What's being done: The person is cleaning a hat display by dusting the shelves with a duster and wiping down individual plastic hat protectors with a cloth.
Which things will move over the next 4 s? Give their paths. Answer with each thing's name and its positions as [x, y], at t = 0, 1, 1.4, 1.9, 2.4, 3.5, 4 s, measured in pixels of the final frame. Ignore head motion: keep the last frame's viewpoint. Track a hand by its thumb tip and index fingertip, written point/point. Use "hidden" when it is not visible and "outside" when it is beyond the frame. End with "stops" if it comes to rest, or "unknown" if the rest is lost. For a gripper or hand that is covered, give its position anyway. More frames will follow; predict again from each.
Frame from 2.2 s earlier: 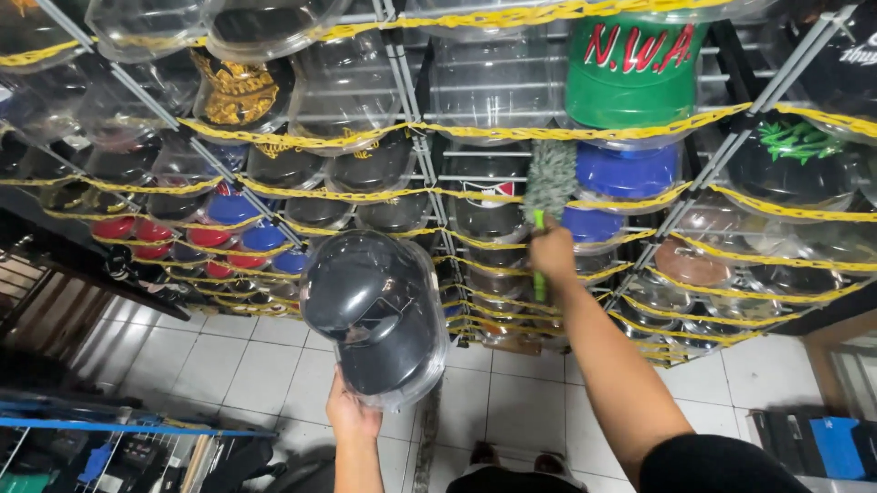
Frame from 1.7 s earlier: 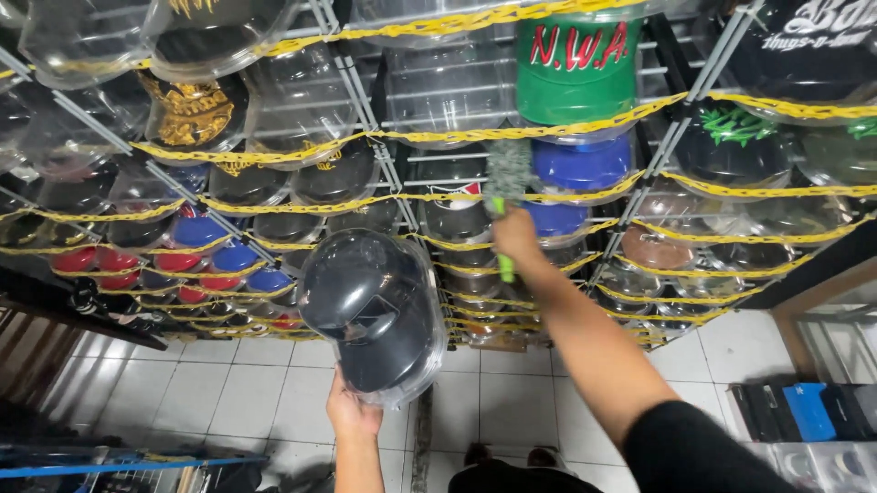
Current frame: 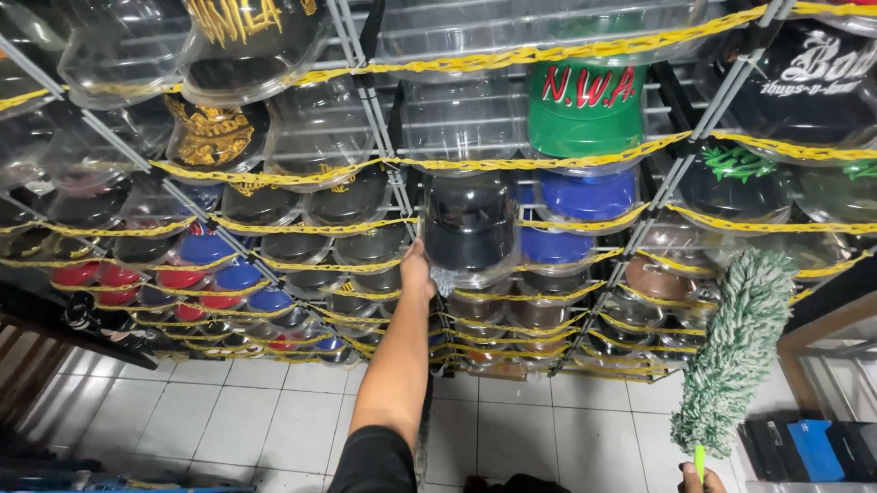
black cap in clear protector: [469, 227] [463, 207] [469, 212] [465, 203] stops
green fluffy duster: hidden hidden [602, 312] [660, 268] [689, 310] [725, 305] [692, 250]
blue cap in clear protector: [588, 194] [588, 194] [588, 194] [588, 194] [588, 194] [595, 228] [545, 314]
blue checkered cloth: hidden [482, 244] [485, 265] [476, 261] [557, 288] [609, 326] [539, 439]
left hand: [420, 240]/[423, 235] [435, 228]/[462, 218] [443, 234]/[460, 241] [448, 231]/[450, 233] [541, 262]/[534, 249] [598, 277]/[604, 281] [541, 401]/[537, 374]

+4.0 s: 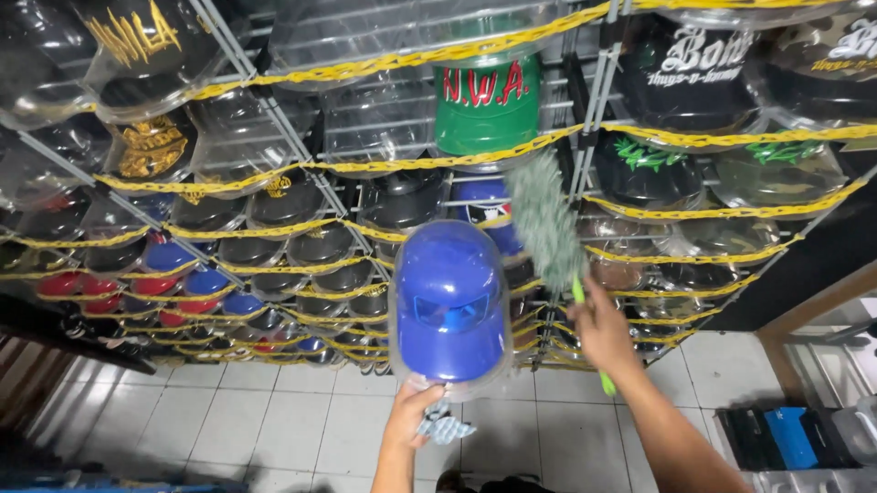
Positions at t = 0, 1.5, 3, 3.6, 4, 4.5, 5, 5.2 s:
green fluffy duster: [554, 240] [491, 218] [522, 195] [509, 202] stops
blue cap in clear protector: [449, 307] [293, 337] [265, 308] [242, 271] [240, 294] [307, 321] [299, 354] [283, 354]
blue checkered cloth: [444, 426] [318, 451] [304, 416] [317, 352] [359, 323] [277, 338] [283, 292] [280, 334]
left hand: [445, 390]/[450, 365] [303, 419]/[302, 403] [284, 371]/[283, 349] [293, 325]/[282, 327] [289, 338]/[279, 344] [282, 386]/[249, 338] [292, 407]/[258, 341] [264, 408]/[234, 346]
right hand: [581, 306]/[586, 268] [513, 257]/[508, 242] [513, 215]/[549, 204] [312, 348]/[330, 353] [387, 277]/[375, 267] [288, 372]/[291, 369] [271, 344]/[279, 292] [278, 456]/[273, 344]

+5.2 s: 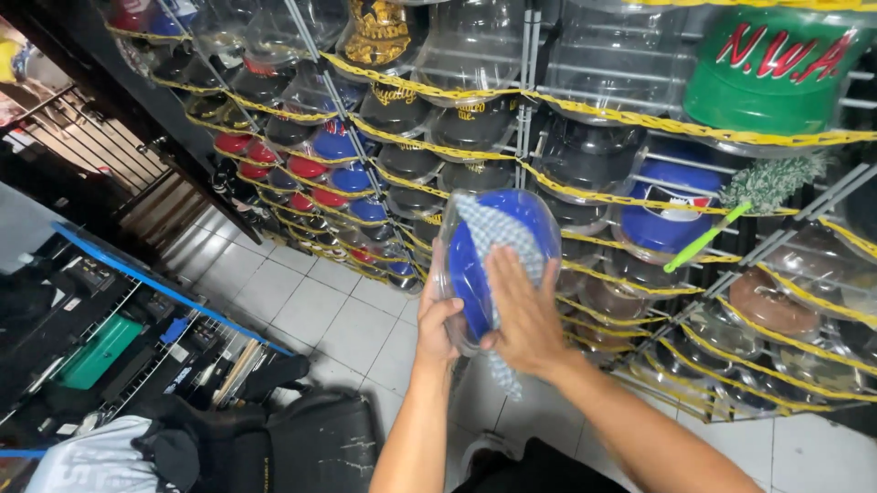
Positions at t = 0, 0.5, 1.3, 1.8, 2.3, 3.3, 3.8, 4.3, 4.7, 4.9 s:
blue cap in clear protector: [493, 263] [487, 255] [484, 241] [487, 235] [497, 217] [520, 227] [542, 271] [556, 275] [530, 254] [527, 253]
blue checkered cloth: [504, 244] [531, 279] [491, 258] [546, 259] [598, 235] [603, 253] [644, 285] [665, 289] [598, 241] [581, 245]
left hand: [466, 304]/[442, 240] [451, 292]/[431, 232] [411, 284]/[421, 236] [430, 272]/[430, 227] [420, 265]/[428, 229] [434, 274]/[446, 218] [444, 259]/[487, 223] [506, 299]/[510, 244] [512, 292]/[502, 232] [508, 297]/[496, 242]
right hand: [479, 350]/[487, 251] [566, 228]/[548, 202] [491, 395]/[483, 286] [559, 202]/[546, 162] [577, 268]/[572, 212] [670, 180]/[596, 139] [647, 181]/[591, 182] [667, 178]/[600, 193] [556, 250]/[601, 173] [508, 347]/[540, 259]

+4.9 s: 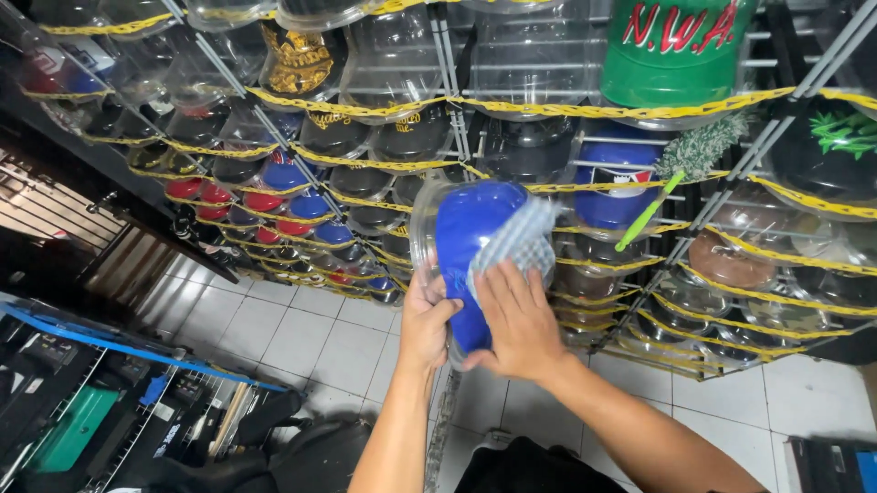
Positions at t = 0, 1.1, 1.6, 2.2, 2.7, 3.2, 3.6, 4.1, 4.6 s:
blue cap in clear protector: [474, 257] [440, 239] [422, 236] [436, 262] [437, 271] [451, 269] [447, 265] [470, 263] [499, 250]
blue checkered cloth: [518, 244] [499, 189] [505, 269] [478, 274] [537, 292] [551, 281] [547, 276] [562, 293] [457, 320]
left hand: [463, 304]/[442, 252] [456, 280]/[419, 235] [427, 275]/[375, 236] [448, 298]/[411, 246] [423, 305]/[388, 250] [433, 307]/[403, 250] [432, 304]/[399, 245] [454, 301]/[413, 243] [472, 295]/[477, 266]
right hand: [464, 358]/[482, 264] [500, 219]/[493, 194] [514, 258]/[508, 233] [458, 248]/[452, 187] [510, 213]/[500, 215] [536, 210]/[526, 199] [542, 208]/[530, 193] [534, 217]/[516, 213] [401, 292]/[438, 210]

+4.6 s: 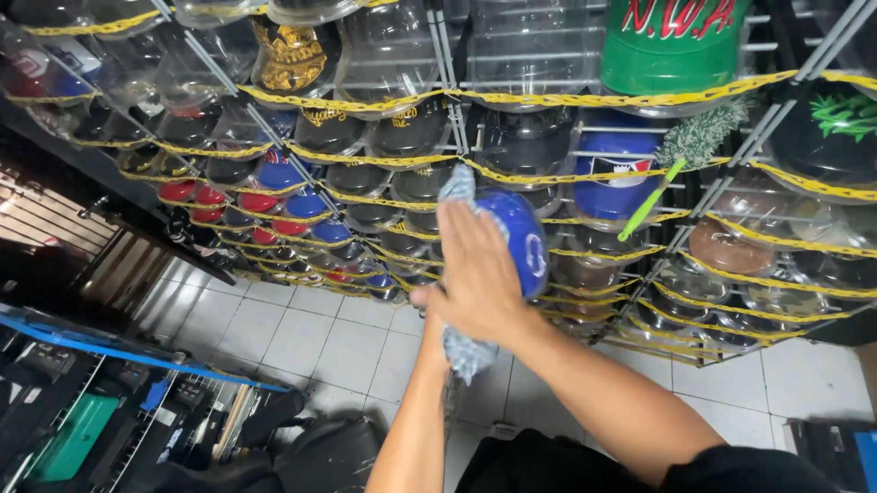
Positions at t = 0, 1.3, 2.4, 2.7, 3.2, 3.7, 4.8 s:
blue cap in clear protector: [504, 249] [433, 193] [387, 169] [397, 185] [381, 182] [402, 176] [397, 153]
blue checkered cloth: [466, 322] [456, 203] [450, 215] [506, 176] [521, 214] [473, 246] [484, 224]
left hand: [478, 295]/[482, 266] [410, 234]/[419, 207] [401, 199]/[375, 174] [401, 200]/[374, 178] [388, 204]/[374, 191] [374, 226]/[402, 200] [429, 224]/[423, 193]
right hand: [408, 294]/[442, 210] [478, 244]/[478, 213] [462, 169]/[462, 164] [520, 125]/[521, 124] [534, 132]/[534, 131] [456, 295]/[438, 240] [470, 210]/[490, 223]

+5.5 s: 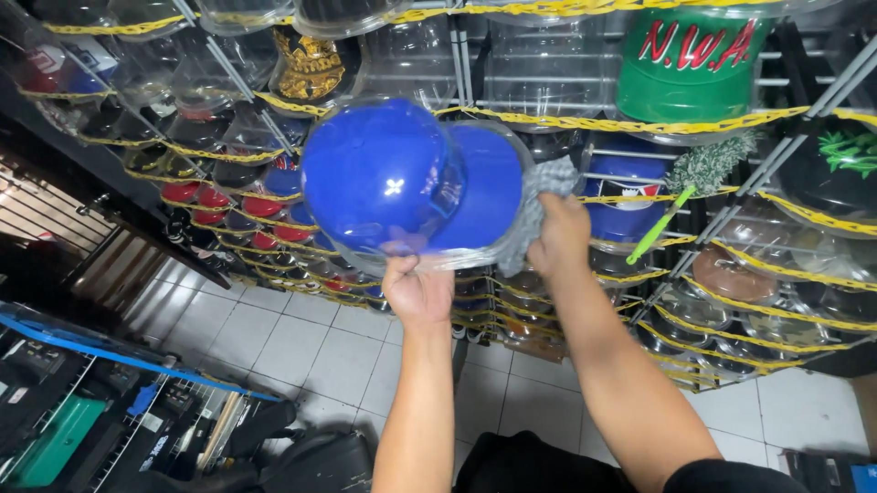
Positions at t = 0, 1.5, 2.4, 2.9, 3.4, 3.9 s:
blue cap in clear protector: [411, 183] [420, 201] [404, 193] [394, 197] [393, 182] [431, 194]
blue checkered cloth: [537, 205] [527, 245] [535, 207] [512, 231] [510, 242] [530, 197]
left hand: [416, 257]/[407, 220] [398, 267]/[402, 233] [401, 232]/[420, 211] [399, 243]/[414, 220] [392, 238]/[407, 209] [394, 248]/[419, 222]
right hand: [529, 198]/[537, 188] [516, 208]/[517, 206] [484, 275]/[484, 271] [501, 247]/[491, 248] [489, 275]/[485, 274] [523, 149]/[502, 189]

